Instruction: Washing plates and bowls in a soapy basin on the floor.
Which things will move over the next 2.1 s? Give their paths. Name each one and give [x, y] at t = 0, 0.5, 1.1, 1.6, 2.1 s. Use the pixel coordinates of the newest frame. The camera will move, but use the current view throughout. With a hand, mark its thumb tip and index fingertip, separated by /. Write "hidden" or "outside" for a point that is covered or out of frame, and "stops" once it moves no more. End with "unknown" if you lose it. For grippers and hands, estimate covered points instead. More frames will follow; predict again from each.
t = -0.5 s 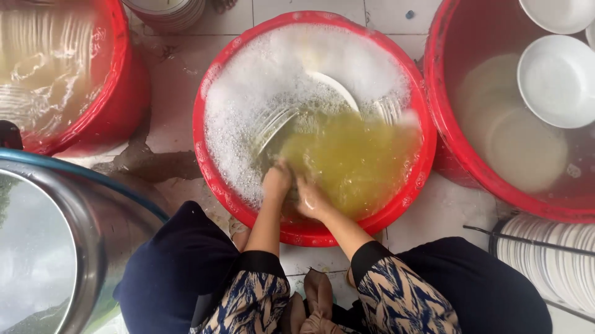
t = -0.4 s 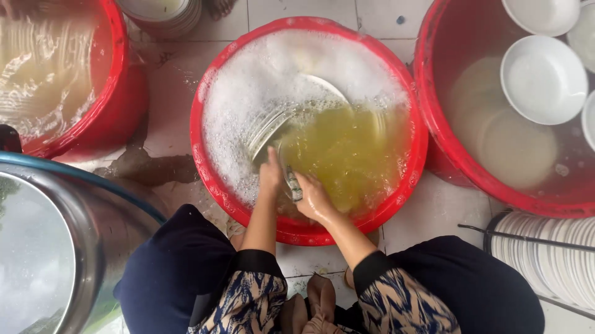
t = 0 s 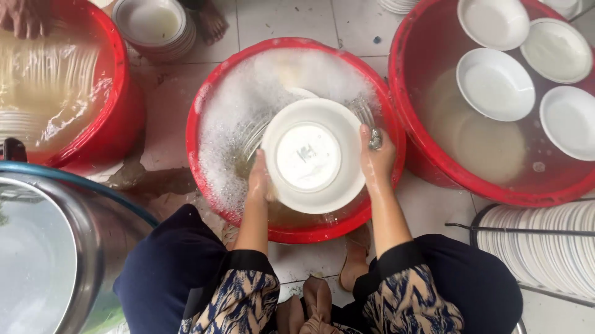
white shallow bowl: [313, 155] [320, 139] [359, 122] [466, 145] [509, 142]
green-grey scrubbing sponge: [376, 139] [308, 140] [373, 175] [450, 167] [337, 158]
left hand: [259, 150]/[275, 152] [273, 137]/[292, 139] [366, 163]/[367, 156] [283, 176]/[277, 165] [270, 186]/[267, 180]
right hand: [355, 131]/[359, 133] [276, 175]/[280, 145] [377, 153]/[372, 144] [475, 158]/[470, 148] [334, 168]/[336, 150]

